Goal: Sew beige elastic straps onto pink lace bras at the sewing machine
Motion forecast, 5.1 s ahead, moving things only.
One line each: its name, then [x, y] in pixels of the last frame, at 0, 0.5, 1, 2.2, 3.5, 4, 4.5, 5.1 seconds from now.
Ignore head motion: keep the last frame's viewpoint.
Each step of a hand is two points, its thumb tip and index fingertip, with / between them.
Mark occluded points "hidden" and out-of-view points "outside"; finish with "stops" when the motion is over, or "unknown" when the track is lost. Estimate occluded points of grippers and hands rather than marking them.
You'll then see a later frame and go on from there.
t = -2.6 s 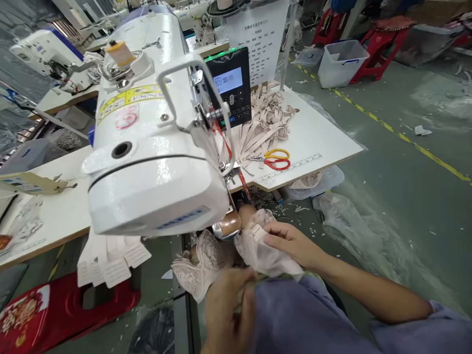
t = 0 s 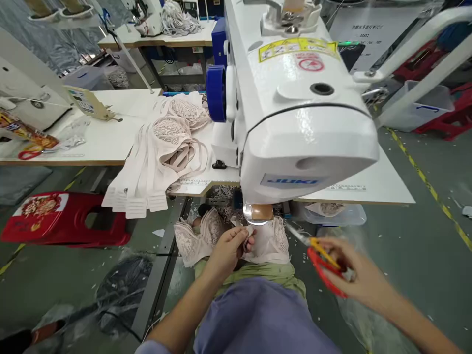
pink lace bra: [252, 242] [248, 242] [242, 240] [252, 246] [257, 232] [256, 233] [261, 231] [262, 232]
red and yellow handled scissors: [320, 258] [278, 257] [284, 266] hidden [337, 165] stops
left hand: [254, 229]/[252, 238] [255, 233]/[252, 244] [249, 231]/[246, 243] [256, 234]/[255, 247] [261, 246]/[261, 215] [255, 238]/[255, 207] [248, 238]/[247, 209] [248, 235]/[247, 210]
right hand: [321, 268]/[311, 245] [286, 261]/[276, 249] [290, 275]/[279, 255] unknown

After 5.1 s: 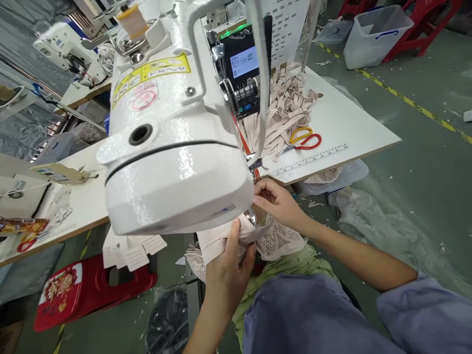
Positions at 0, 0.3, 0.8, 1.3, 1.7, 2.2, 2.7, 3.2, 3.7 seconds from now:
pink lace bra: [255, 238] [257, 239] [250, 237] [284, 247] [275, 248] [271, 254] stops
left hand: [246, 245]/[236, 220] [248, 243]/[237, 217] [251, 246]/[221, 218] [279, 292]/[276, 260] [273, 265]/[278, 260] [268, 273]/[274, 286] [270, 277]/[276, 292] [270, 281]/[277, 304] [272, 287]/[280, 307]
right hand: [250, 197]/[254, 196] [253, 210]/[257, 206] [252, 219]/[255, 211] [286, 240]/[286, 247] [291, 259]/[291, 268] [293, 264]/[288, 270] [289, 264]/[284, 270] [289, 280]/[287, 274] [293, 282]/[291, 282]

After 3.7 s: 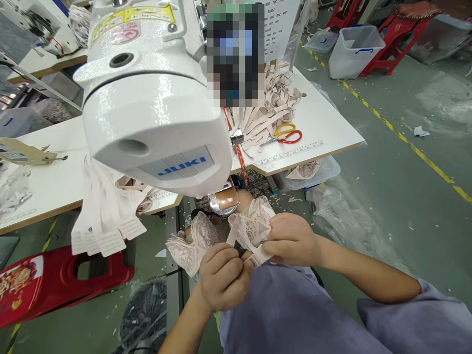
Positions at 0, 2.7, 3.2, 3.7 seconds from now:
pink lace bra: [248, 230] [230, 223] [211, 258] [288, 244]
right hand: [265, 251]/[264, 253] [255, 214]/[247, 204] [227, 263]/[229, 253] [253, 174]/[253, 170]

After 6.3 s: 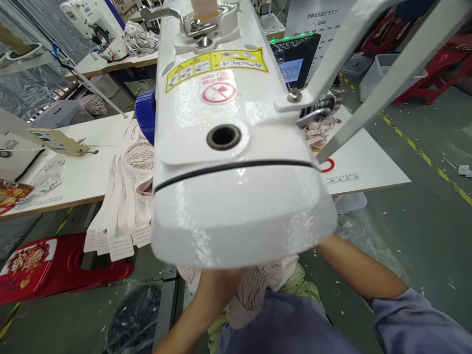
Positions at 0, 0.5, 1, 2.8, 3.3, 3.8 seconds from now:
pink lace bra: [257, 283] [257, 283] [263, 256] [273, 259] [281, 262] [261, 250]
left hand: [249, 240]/[254, 231] [249, 238]/[253, 230] [242, 245]/[250, 240] [262, 252]/[260, 231] [262, 251]/[263, 226] [224, 237]/[221, 225]

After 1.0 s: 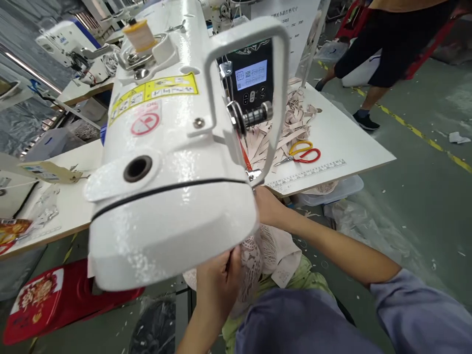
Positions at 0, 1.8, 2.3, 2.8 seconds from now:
pink lace bra: [260, 256] [269, 257] [276, 259] [259, 250]
left hand: [237, 248]/[246, 242] [259, 252]/[254, 231] [258, 251]/[255, 226] [220, 243]/[217, 230]

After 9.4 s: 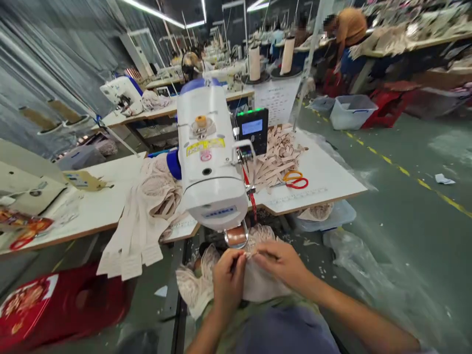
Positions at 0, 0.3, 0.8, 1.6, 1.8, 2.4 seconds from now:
pink lace bra: [258, 271] [254, 273] [252, 275] [249, 262] stops
left hand: [243, 266]/[249, 262] [244, 267]/[250, 266] [243, 262]/[247, 257] [228, 254]/[237, 244] [229, 251]/[238, 243] [227, 247]/[237, 243]

